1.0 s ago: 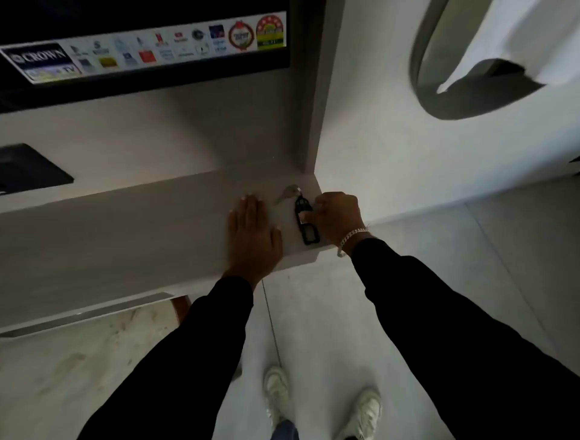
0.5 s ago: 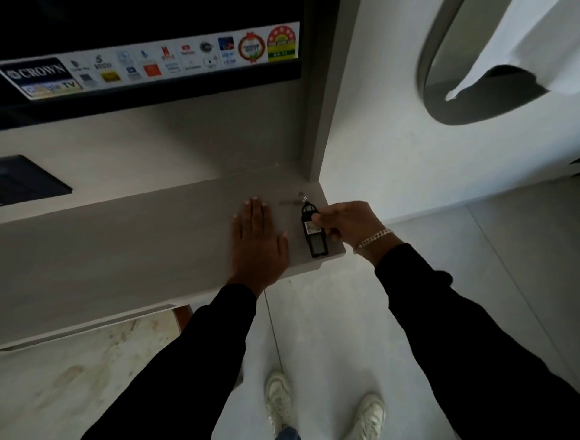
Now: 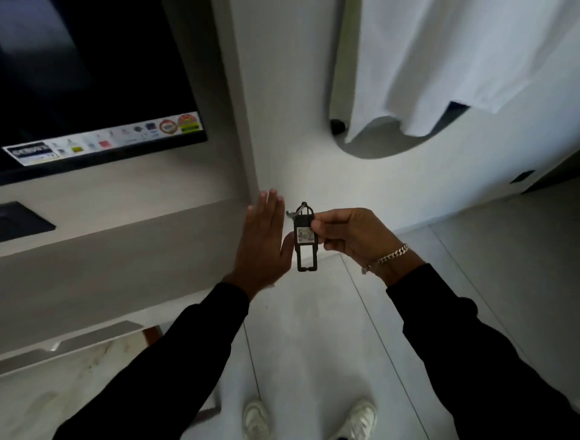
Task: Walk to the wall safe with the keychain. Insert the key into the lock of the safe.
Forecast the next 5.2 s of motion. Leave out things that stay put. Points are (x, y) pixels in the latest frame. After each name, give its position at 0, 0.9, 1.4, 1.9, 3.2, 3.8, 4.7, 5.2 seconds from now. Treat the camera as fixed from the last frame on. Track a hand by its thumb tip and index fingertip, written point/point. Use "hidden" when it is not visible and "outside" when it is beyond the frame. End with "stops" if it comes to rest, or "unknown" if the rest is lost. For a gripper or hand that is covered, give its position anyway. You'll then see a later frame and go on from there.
black keychain with number tag and key: (305, 237) outside outside outside outside outside outside outside
left hand: (290, 232)/(278, 200) (561, 132)/(551, 95) outside outside outside outside outside outside
right hand: (311, 227)/(308, 222) outside outside outside outside outside outside outside

